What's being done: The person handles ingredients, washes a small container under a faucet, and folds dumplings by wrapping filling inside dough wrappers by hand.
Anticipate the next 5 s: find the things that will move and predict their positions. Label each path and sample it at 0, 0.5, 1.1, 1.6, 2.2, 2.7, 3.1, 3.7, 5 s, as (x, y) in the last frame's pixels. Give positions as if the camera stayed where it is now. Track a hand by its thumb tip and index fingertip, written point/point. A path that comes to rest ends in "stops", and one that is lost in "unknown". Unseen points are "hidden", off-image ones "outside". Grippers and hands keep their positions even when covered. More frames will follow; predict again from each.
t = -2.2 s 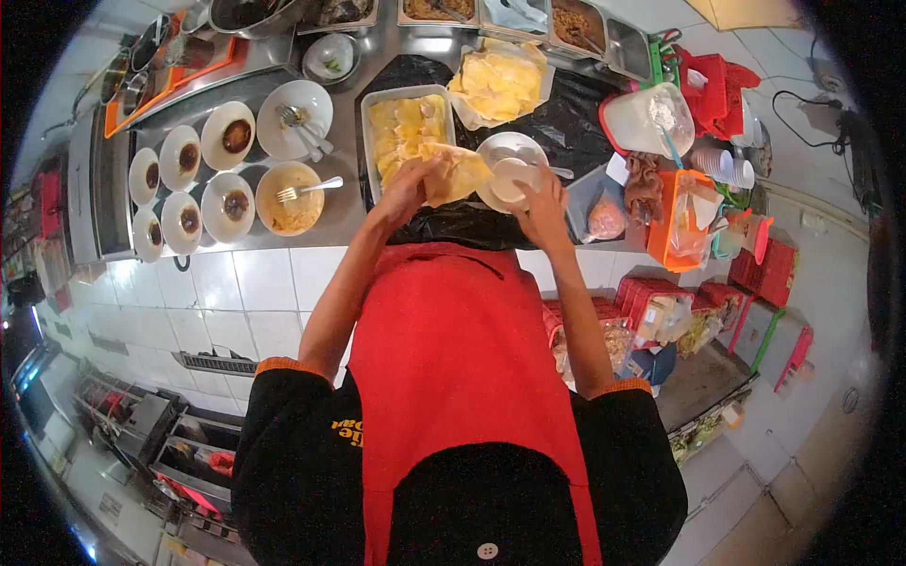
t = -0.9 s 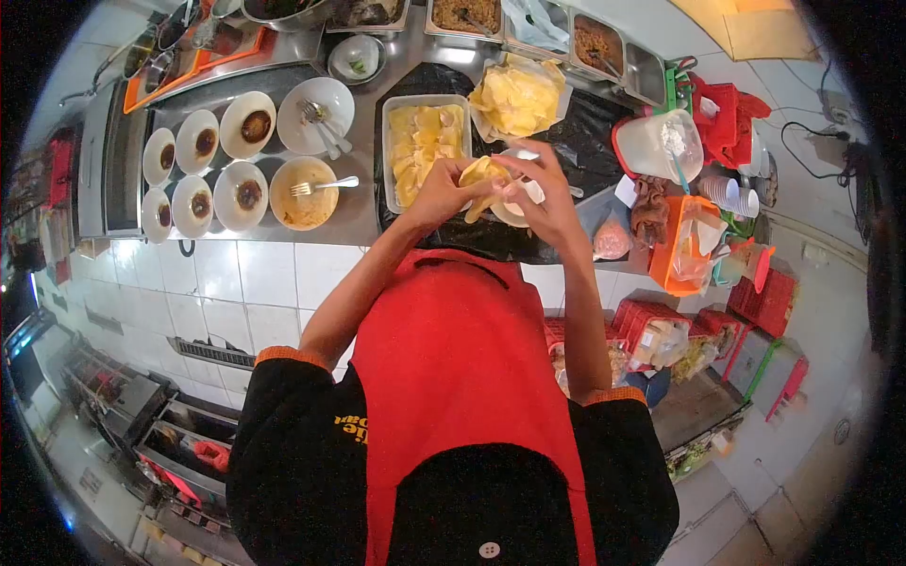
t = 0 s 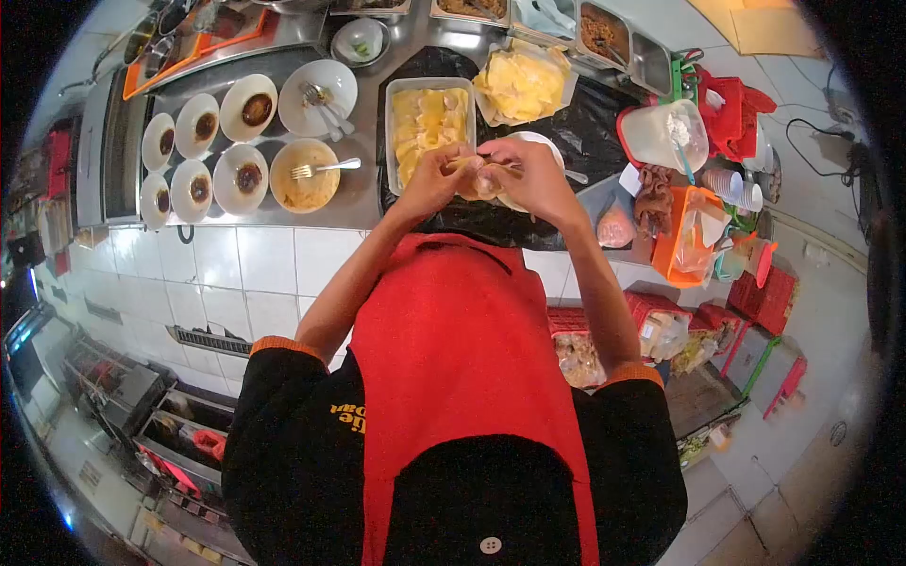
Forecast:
yellow dumpling wrapper: (476, 175) (440, 171) (437, 163) (444, 161) (451, 164) (451, 164) (451, 164) hidden hidden
thin stack of yellow wrappers: hidden hidden hidden hidden (537, 58) (534, 56) (541, 55) (520, 85) (452, 125)
left hand: (479, 165)/(479, 165) (375, 162)/(365, 158) (429, 164)/(427, 149) (427, 157)/(430, 148) (432, 152)/(432, 140) (460, 125)/(461, 117) (491, 98)/(491, 89) (453, 54)/(529, 58) (503, 137)/(502, 91)
right hand: (490, 172)/(487, 148) (443, 158)/(439, 145) (453, 155)/(444, 139) (461, 149)/(463, 129) (548, 59)/(567, 71) (543, 55)/(563, 67) (552, 53)/(575, 52) (543, 90)/(573, 80) (537, 140)/(536, 119)

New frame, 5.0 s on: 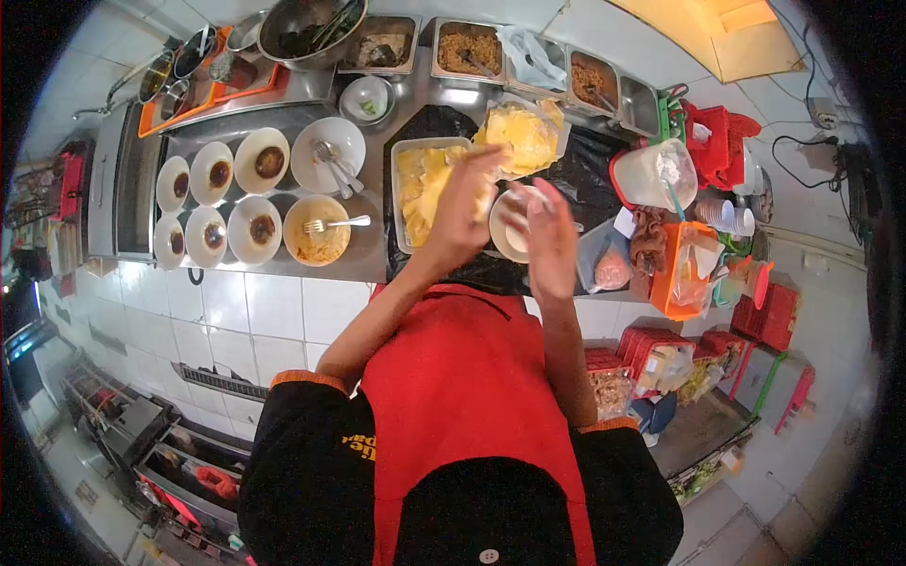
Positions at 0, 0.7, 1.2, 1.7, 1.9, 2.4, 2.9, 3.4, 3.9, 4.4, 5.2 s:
thin stack of yellow wrappers: (456, 191) (448, 216) (444, 214) (421, 223) (417, 224) (463, 223) (449, 210) (445, 200) (433, 223) (329, 277) (371, 243)
yellow dumpling wrapper: hidden hidden hidden hidden hidden (476, 234) (476, 232) (480, 229) (468, 228) (470, 189) (423, 178)
left hand: (502, 201)/(500, 158) (426, 169)/(477, 163) (395, 178)/(464, 165) (422, 199)/(425, 197) (415, 206)/(422, 203) (471, 207)/(483, 195) (477, 210)/(473, 192) (473, 194)/(476, 188) (448, 208)/(447, 199) (301, 258)/(322, 244) (344, 224)/(369, 205)
right hand: (532, 203)/(532, 181) (473, 219)/(489, 163) (467, 209)/(478, 186) (512, 232)/(527, 207) (517, 254)/(528, 233) (498, 214)/(508, 198) (492, 218)/(487, 195) (505, 211)/(513, 190) (480, 213)/(483, 198) (481, 170)/(474, 155) (420, 186)/(419, 171)

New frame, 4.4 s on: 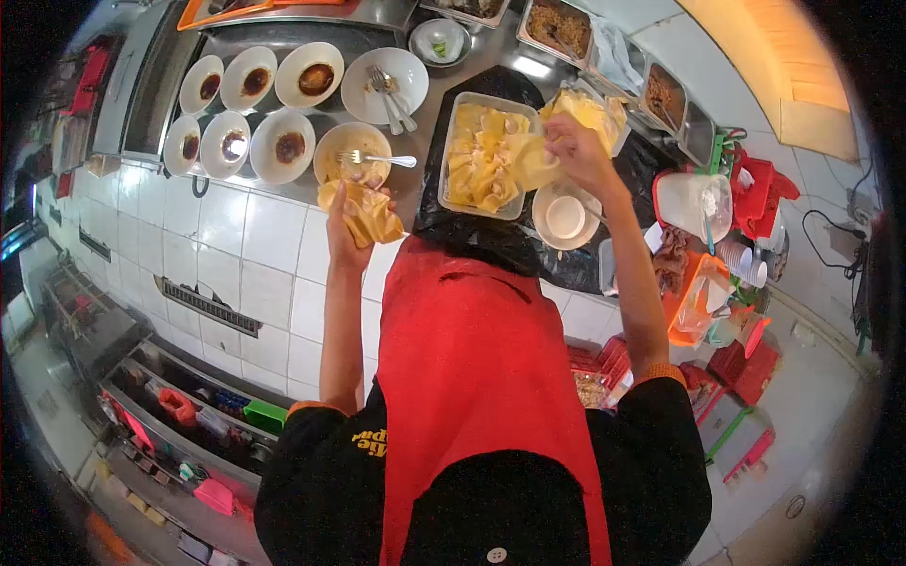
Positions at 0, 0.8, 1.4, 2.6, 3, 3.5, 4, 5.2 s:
thin stack of yellow wrappers: (364, 212) (419, 187) (462, 168) (472, 163) (472, 180) (389, 194) (459, 172) (510, 191)
yellow dumpling wrapper: (534, 160) (486, 135) hidden hidden hidden hidden hidden hidden
yellow dumpling wrapper: hidden hidden (490, 183) (506, 190) (501, 193) (489, 152) hidden hidden
left hand: (337, 185)/(364, 175) (396, 159)/(425, 146) (487, 158)/(487, 151) (497, 154)/(495, 146) (494, 163)/(494, 159) (361, 163)/(389, 154) (446, 140)/(477, 124) (532, 192)/(521, 176)
right hand: (549, 145)/(548, 128) (481, 143)/(484, 128) (502, 169)/(507, 149) (529, 163)/(533, 142) (512, 177)/(511, 162) (498, 141)/(494, 124) (484, 165)/(489, 145) (567, 223)/(582, 200)

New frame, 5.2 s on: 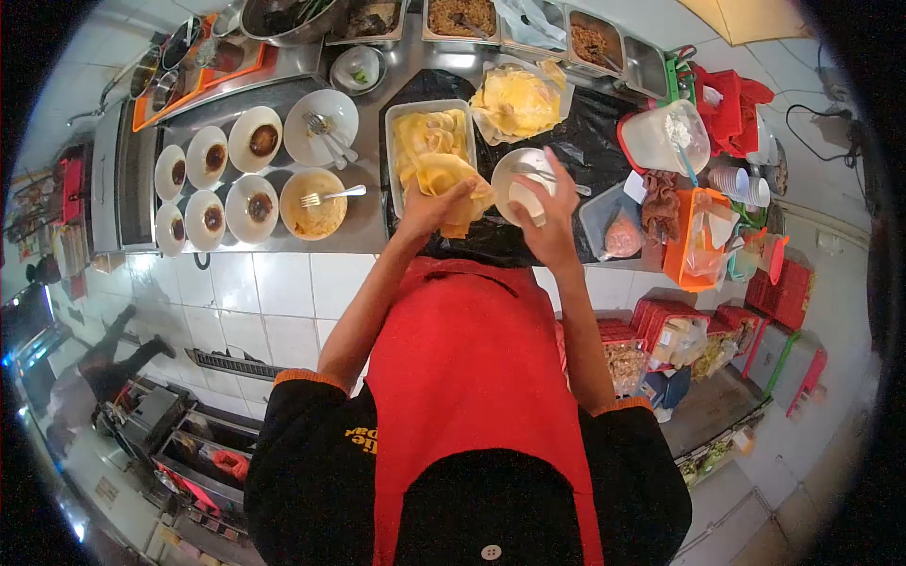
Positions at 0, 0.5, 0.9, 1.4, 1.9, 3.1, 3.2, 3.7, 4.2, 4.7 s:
thin stack of yellow wrappers: (450, 188) (443, 184) (433, 178) (360, 220) (380, 194) (434, 164) (427, 162) (426, 170) (424, 197) (344, 227)
yellow dumpling wrapper: (471, 198) (467, 199) (465, 200) (453, 159) hidden hidden hidden hidden hidden hidden
yellow dumpling wrapper: hidden hidden hidden hidden hidden (460, 184) (457, 180) (462, 190) (446, 191) (434, 186)
left hand: (470, 182)/(459, 171) (467, 177)/(459, 169) (457, 171)/(460, 166) (343, 190)/(357, 182) (356, 171)/(380, 149) (459, 165)/(455, 149) (448, 159)/(444, 145) (442, 159)/(450, 149) (426, 179)/(434, 171) (317, 202)/(329, 195)
right hand: (510, 202)/(518, 174) (489, 193)/(492, 171) (474, 168)/(480, 149) (463, 145)/(460, 130) (414, 160)/(414, 141) (472, 167)/(462, 136) (475, 168)/(467, 140) (464, 166)/(466, 145) (448, 183)/(443, 162) (432, 170)/(425, 156)

